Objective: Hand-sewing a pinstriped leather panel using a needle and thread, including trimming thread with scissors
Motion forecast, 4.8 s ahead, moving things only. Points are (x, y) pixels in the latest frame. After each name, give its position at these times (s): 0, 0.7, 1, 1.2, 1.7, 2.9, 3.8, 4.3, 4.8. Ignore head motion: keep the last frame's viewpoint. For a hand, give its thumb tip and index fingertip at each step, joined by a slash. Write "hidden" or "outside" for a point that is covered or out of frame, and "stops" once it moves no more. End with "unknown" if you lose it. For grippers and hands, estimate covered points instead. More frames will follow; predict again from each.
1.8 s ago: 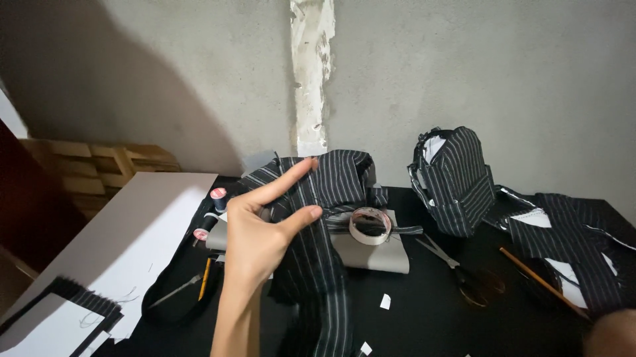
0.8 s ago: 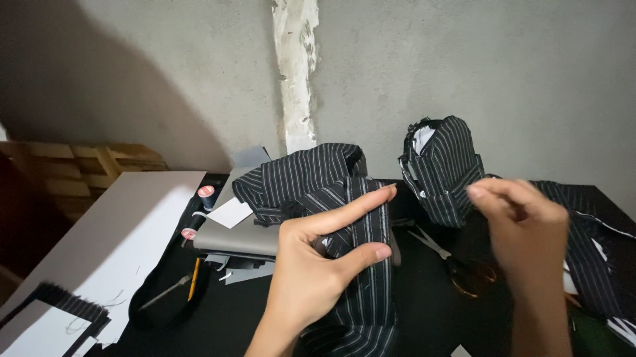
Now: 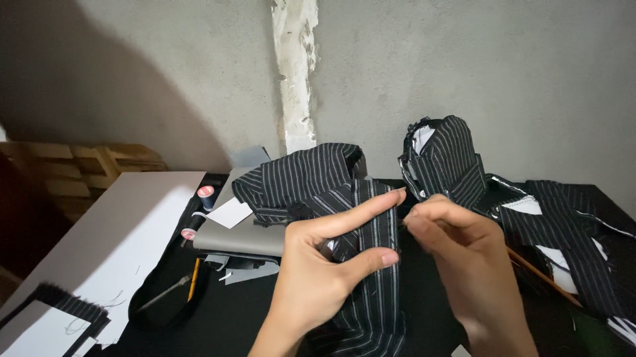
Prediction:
black pinstriped panel: (376, 283) (361, 270) (354, 269) (345, 265) (324, 258) (335, 270) (340, 273) (330, 270) (323, 267)
sewing needle with black thread: (403, 221) (416, 205) (422, 199) (425, 198) hidden (397, 211) (368, 233) (402, 198) hidden
left hand: (398, 254)/(397, 195) (379, 232)/(364, 184) (371, 231)/(360, 189) (361, 229)/(349, 186) (333, 217)/(313, 173) (349, 233)/(336, 186) (354, 238)/(341, 192) (340, 233)/(322, 185) (333, 230)/(316, 183)
right hand: (413, 220)/(406, 225) (428, 212)/(417, 208) (436, 206)/(425, 215) (441, 205)/(431, 209) (512, 205)/(512, 220) (391, 235)/(381, 239) (378, 248)/(366, 237) (395, 221)/(386, 222) (487, 247)/(489, 251)

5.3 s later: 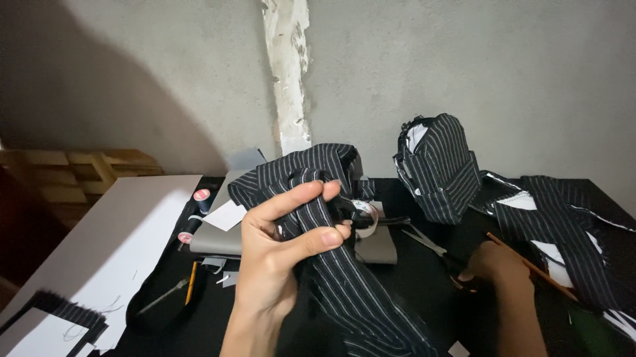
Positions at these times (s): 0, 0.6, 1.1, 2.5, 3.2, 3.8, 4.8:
black pinstriped panel: (340, 270) (341, 278) (343, 278) (338, 271) (328, 268) (326, 264) (275, 269)
scissors with amber handles: (443, 254) (450, 242) (515, 227) (435, 273) (442, 267) (452, 282) (320, 238)
left hand: (341, 237)/(325, 187) (342, 250)/(326, 195) (342, 251)/(322, 198) (332, 245)/(301, 201) (319, 237)/(288, 193) (300, 229)/(274, 185) (240, 230)/(211, 193)
right hand: (463, 276)/(471, 264) (467, 251)/(463, 259) (557, 274)/(546, 309) (456, 297)/(432, 306) (467, 293)/(459, 312) (496, 301)/(482, 304) (310, 286)/(331, 234)

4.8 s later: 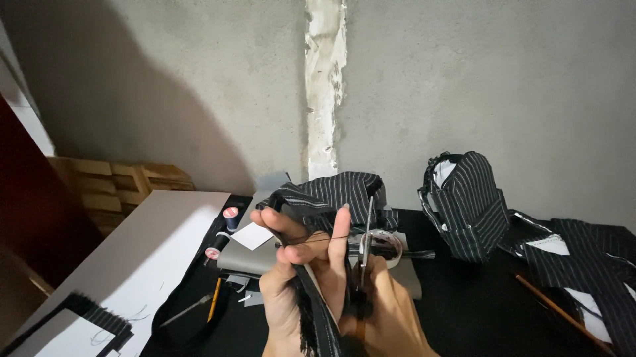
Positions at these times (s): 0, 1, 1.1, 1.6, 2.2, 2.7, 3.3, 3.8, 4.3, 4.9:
black pinstriped panel: (310, 293) (319, 293) (319, 293) (318, 292) (350, 284) (359, 283) (398, 279) (393, 290) (396, 295) (390, 296)
scissors with amber handles: (363, 266) (359, 276) (359, 276) (359, 275) (433, 234) (464, 296) stops
sewing needle with black thread: hidden hidden hidden hidden hidden hidden (435, 275) (434, 261) (421, 248) (410, 284)
left hand: (281, 251)/(255, 214) (301, 255)/(268, 221) (303, 257)/(269, 222) (302, 256)/(267, 221) (365, 255)/(350, 220) (384, 249)/(383, 225) (434, 284)/(437, 268) (423, 265)/(427, 264) (416, 253)/(420, 249) (392, 260)/(410, 231)
right hand: (335, 313)/(356, 261) (339, 301)/(348, 280) (338, 302)/(348, 280) (345, 304)/(347, 286) (419, 260)/(440, 269) (486, 276)/(477, 267) (498, 245)/(458, 229) (482, 252)/(456, 212) (428, 250)/(421, 241) (423, 283)/(407, 291)

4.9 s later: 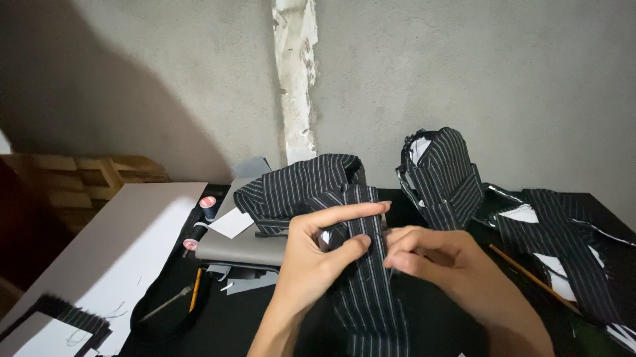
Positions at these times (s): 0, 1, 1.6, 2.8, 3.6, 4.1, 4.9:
black pinstriped panel: (366, 273) (348, 269) (351, 272) (365, 283) (368, 283) (369, 283) (382, 242)
sewing needle with black thread: (386, 260) hidden hidden (392, 253) (388, 248) (388, 247) (402, 245)
left hand: (366, 238)/(383, 208) (361, 228)/(361, 194) (371, 233)/(370, 200) (384, 248)/(387, 206) (387, 247)/(391, 209) (386, 246)/(390, 208) (381, 278)/(431, 233)
right hand: (398, 258)/(384, 267) (491, 260)/(480, 282) (543, 244)/(531, 249) (405, 264)/(393, 264) (400, 260)/(393, 261) (399, 258)/(389, 257) (425, 264)/(422, 275)

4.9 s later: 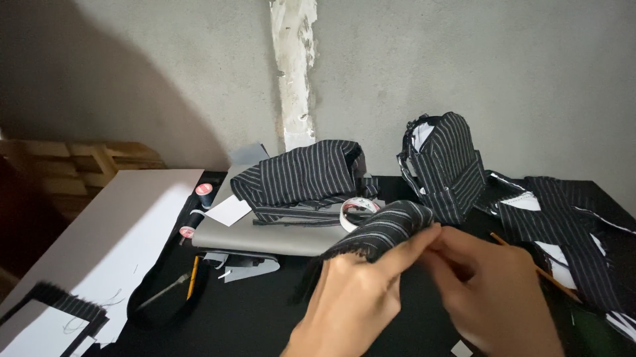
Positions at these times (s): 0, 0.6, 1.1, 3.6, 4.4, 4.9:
black pinstriped panel: (383, 233) (384, 278) (389, 280) (379, 253) (376, 253) (370, 250)
sewing needle with black thread: (404, 236) (416, 234) (412, 240) hidden (411, 217) (438, 211)
left hand: (382, 270)/(435, 223) (408, 247)/(404, 190) (411, 251)/(412, 195) (404, 268)/(406, 198) (405, 272)/(403, 197) (395, 268)/(393, 193)
right hand: (426, 255)/(423, 266) (428, 241)/(422, 235) (418, 242)/(416, 240) (609, 261)/(615, 260) (409, 250)/(394, 252) (441, 242)/(431, 255)

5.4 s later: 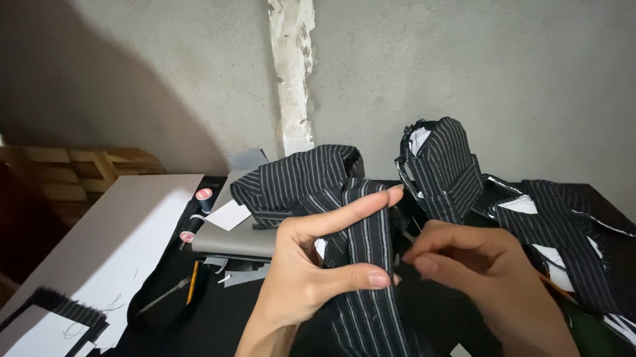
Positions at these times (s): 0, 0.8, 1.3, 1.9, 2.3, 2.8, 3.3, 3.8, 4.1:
black pinstriped panel: (368, 258) (362, 257) (381, 258) (373, 268) (378, 269) (369, 271) (374, 272) (372, 282) (375, 289)
sewing needle with black thread: (416, 227) (397, 253) (500, 207) (474, 275) (466, 298) (486, 248) (427, 264) (444, 253) (440, 245)
left hand: (392, 274)/(388, 195) (382, 272)/(372, 190) (400, 272)/(399, 199) (383, 294)/(386, 208) (386, 296)/(390, 216) (381, 299)/(379, 226) (383, 297)/(384, 228) (370, 312)/(378, 236) (361, 308)/(376, 225)
right hand: (415, 257)/(403, 259) (399, 275)/(394, 282) (475, 235)/(466, 229) (514, 351)/(447, 330) (470, 349)/(451, 345) (486, 284)/(442, 272) (412, 308)/(396, 298) (448, 287)/(438, 299) (454, 273)/(458, 297)

